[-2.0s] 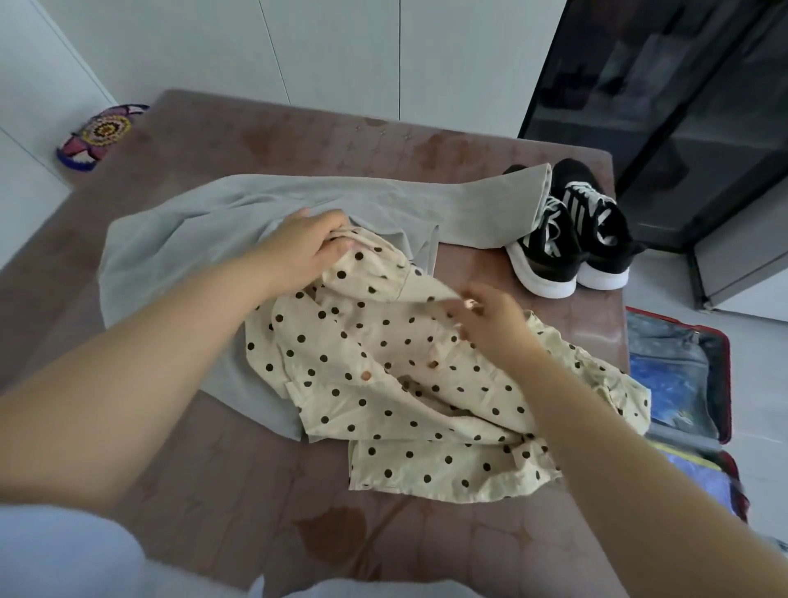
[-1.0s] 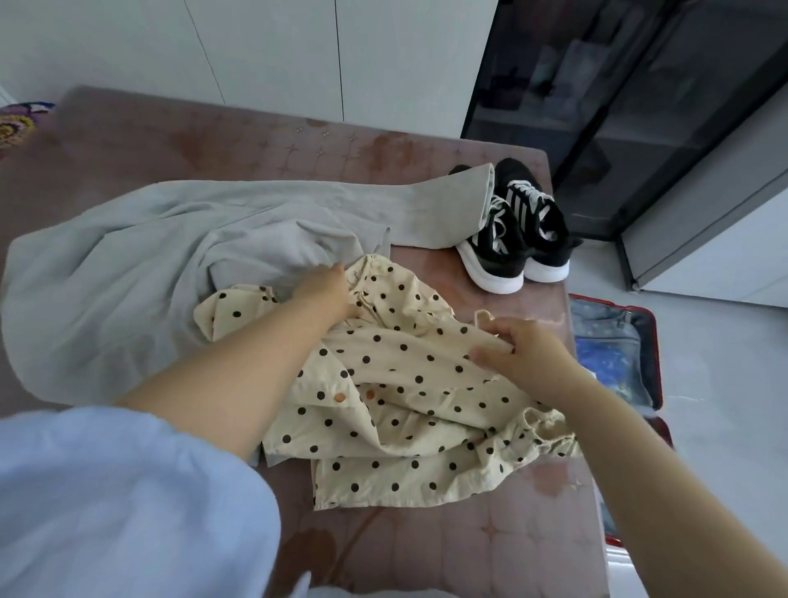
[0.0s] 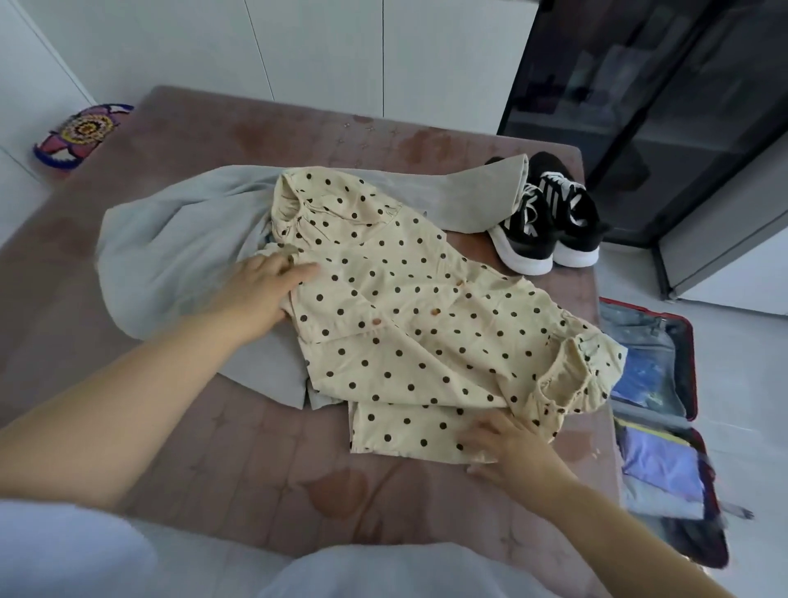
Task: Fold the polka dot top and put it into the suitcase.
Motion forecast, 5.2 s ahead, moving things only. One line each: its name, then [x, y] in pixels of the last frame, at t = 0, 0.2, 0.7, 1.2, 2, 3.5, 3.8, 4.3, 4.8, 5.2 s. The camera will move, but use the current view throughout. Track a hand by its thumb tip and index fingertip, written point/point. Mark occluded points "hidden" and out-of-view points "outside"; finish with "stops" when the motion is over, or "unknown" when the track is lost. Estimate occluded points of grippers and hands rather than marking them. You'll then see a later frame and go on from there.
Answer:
cream polka dot top: [425, 327] [429, 324] [426, 344] [427, 365] [421, 385] [431, 399] [428, 398] [421, 387] [433, 365] [427, 389]
left hand: [285, 306]/[311, 261] [284, 307]/[302, 299] [313, 426]/[344, 387] [281, 427]/[362, 403] [324, 253]/[275, 218] [386, 249]/[369, 225] [402, 244]/[394, 234] [374, 234]/[379, 227] [341, 296]/[352, 268] [311, 485]/[355, 448]
right hand: [466, 478]/[457, 450] [515, 442]/[511, 440] [475, 528]/[470, 476] [560, 489]/[543, 480] [572, 379]/[610, 348] [551, 302]/[579, 299] [553, 289]/[546, 309] [515, 309]/[523, 301] [602, 355]/[578, 332] [586, 446]/[567, 426]

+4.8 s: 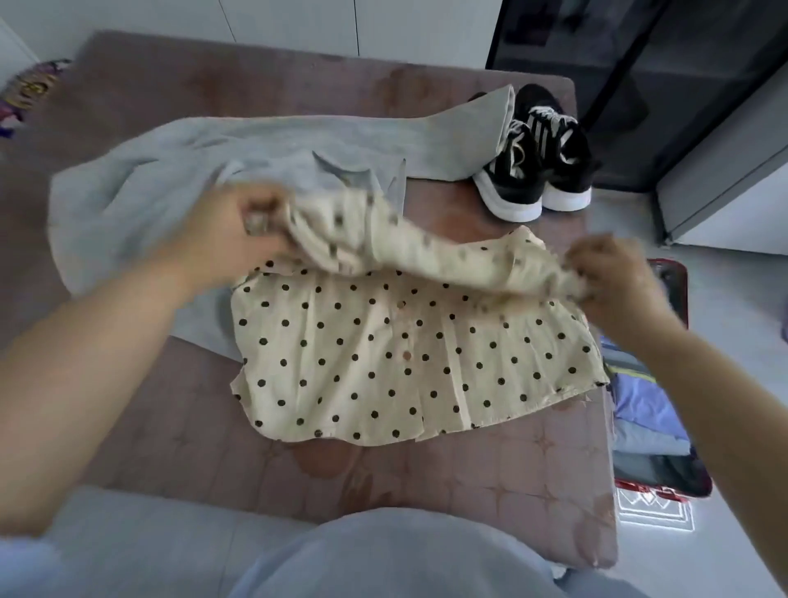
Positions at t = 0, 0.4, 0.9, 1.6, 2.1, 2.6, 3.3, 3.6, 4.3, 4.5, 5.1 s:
cream polka dot top: [412, 321] [413, 352] [424, 365] [395, 355] [400, 361] [471, 342] [538, 342] [525, 344] [515, 342] [519, 305] [540, 368]
left hand: [306, 251]/[313, 217] [295, 448]/[336, 410] [282, 378]/[307, 355] [276, 259]/[261, 255] [303, 233]/[289, 239] [499, 154]/[493, 177] [502, 352]/[487, 294] [480, 333]/[469, 284] [449, 276]/[440, 271] [449, 253]/[456, 234] [444, 333]/[428, 333]
right hand: [592, 300]/[567, 277] [575, 394]/[556, 375] [506, 436]/[480, 393] [249, 441]/[265, 399] [304, 377]/[317, 328] [533, 332]/[522, 348] [598, 370]/[607, 344] [516, 341]/[511, 298] [536, 315]/[533, 283] [553, 289]/[551, 259] [561, 354]/[550, 339]

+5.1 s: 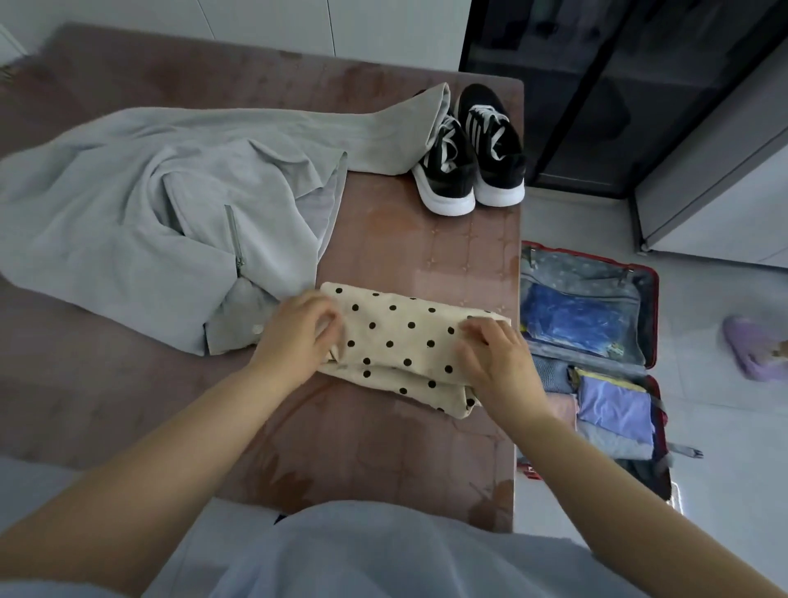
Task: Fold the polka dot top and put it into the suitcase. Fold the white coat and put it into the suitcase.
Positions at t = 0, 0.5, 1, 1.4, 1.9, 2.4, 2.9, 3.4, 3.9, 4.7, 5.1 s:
cream polka dot top: [406, 345] [398, 363] [649, 418] [760, 477] [587, 381] [574, 381] stops
off-white coat: [191, 216] [191, 216] [191, 216] [191, 216] [191, 216] [191, 216] [191, 216] [191, 216] [191, 216] [198, 213] [229, 206]
left hand: [349, 317]/[341, 318] [354, 347]/[328, 330] [576, 391]/[541, 389] [677, 459]/[662, 448] [547, 374]/[534, 362] [542, 393]/[538, 375] [686, 388]/[659, 350] [498, 433]/[452, 365] [344, 388]/[316, 342] [177, 270]/[174, 275] outside
right hand: [459, 339]/[456, 326] [436, 370]/[471, 358] [673, 429]/[674, 413] outside/[786, 481] [611, 391]/[613, 382] [583, 410]/[579, 391] [707, 418]/[678, 377] [588, 426]/[561, 361] [438, 378]/[429, 325] [302, 263]/[309, 273] [413, 218]/[407, 230]

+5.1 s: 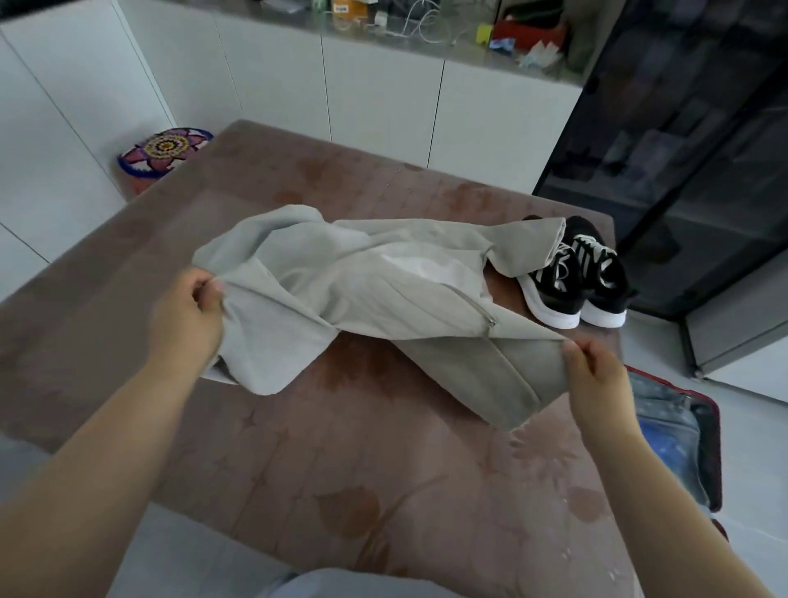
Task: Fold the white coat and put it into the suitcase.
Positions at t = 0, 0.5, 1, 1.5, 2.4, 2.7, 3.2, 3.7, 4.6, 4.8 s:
off-white coat: [369, 290] [358, 323] [376, 312] [431, 314] [464, 332] [463, 331] [469, 326] [429, 321] [393, 339] [392, 338]
left hand: [214, 281]/[214, 282] [344, 419]/[352, 405] [288, 367]/[258, 298] [312, 306]/[333, 320] [409, 316]/[427, 227] [398, 337]/[427, 241] [379, 269]/[384, 272] [323, 222]/[307, 175] [281, 303]/[261, 298] [281, 297]/[269, 294]
right hand: [568, 340]/[558, 348] [416, 412]/[426, 371] [511, 280]/[511, 292] [609, 353]/[604, 329] [561, 319]/[547, 311] [550, 364]/[559, 350] [573, 330]/[568, 330] [573, 271]/[557, 270] [510, 400]/[529, 395] [527, 383]/[523, 400]

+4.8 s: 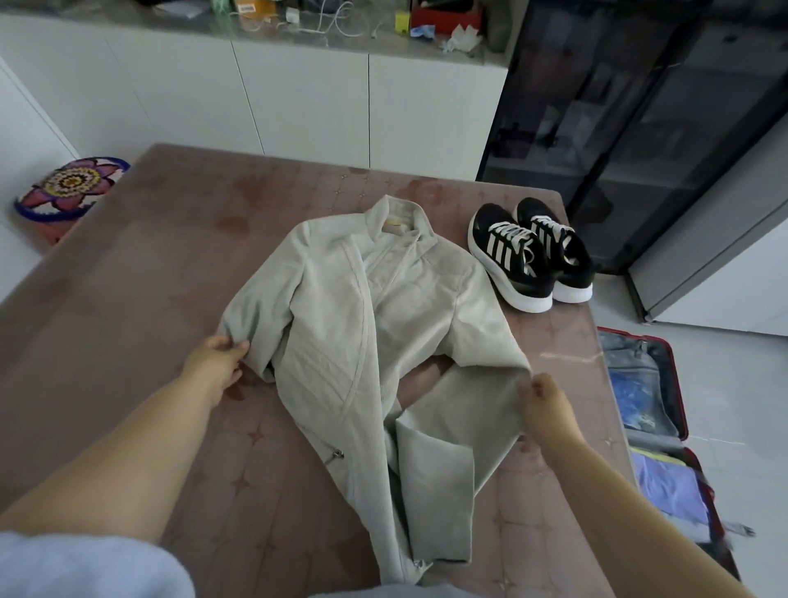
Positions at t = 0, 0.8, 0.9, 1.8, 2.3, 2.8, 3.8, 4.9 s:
off-white coat: [376, 358] [347, 352] [344, 358] [395, 379] [378, 400] [378, 387] [379, 395] [381, 412]
left hand: [247, 338]/[232, 336] [187, 278]/[171, 230] [219, 315]/[208, 273] [260, 348]/[232, 385] [255, 443]/[228, 441] [223, 400]/[214, 426] [459, 453]/[447, 405] [223, 388]/[216, 377]
right hand: [520, 378]/[519, 394] [506, 326]/[501, 313] [445, 393]/[450, 380] [519, 320]/[535, 314] [470, 464]/[507, 438] [502, 373]/[532, 367] outside [536, 353]/[529, 342]

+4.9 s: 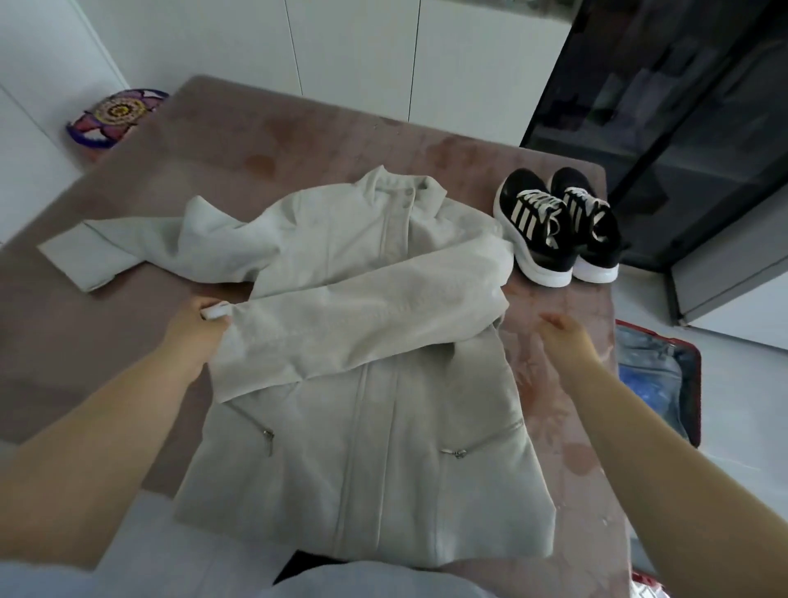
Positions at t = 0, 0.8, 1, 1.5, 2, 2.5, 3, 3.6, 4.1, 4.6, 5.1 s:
off-white coat: [376, 358] [415, 342] [416, 340] [419, 333] [411, 324] [411, 324] [409, 338] [419, 348] [421, 354] [421, 349] [411, 345]
left hand: [228, 312]/[223, 301] [284, 280]/[264, 257] [210, 272]/[165, 237] [148, 257]/[146, 226] [115, 250]/[119, 221] [195, 232]/[203, 220] [193, 272]/[196, 235] [284, 287]/[297, 242] [286, 240]/[319, 234] [273, 206]/[284, 204] [309, 251]/[314, 205]
right hand: [541, 323]/[537, 313] [421, 310]/[437, 273] [386, 357]/[392, 318] [285, 359]/[299, 311] [213, 321]/[221, 276] [174, 290]/[186, 199] [117, 399]/[192, 286] [502, 342]/[485, 345] [424, 414]/[450, 345] [532, 272]/[528, 267] [562, 189]/[554, 198]

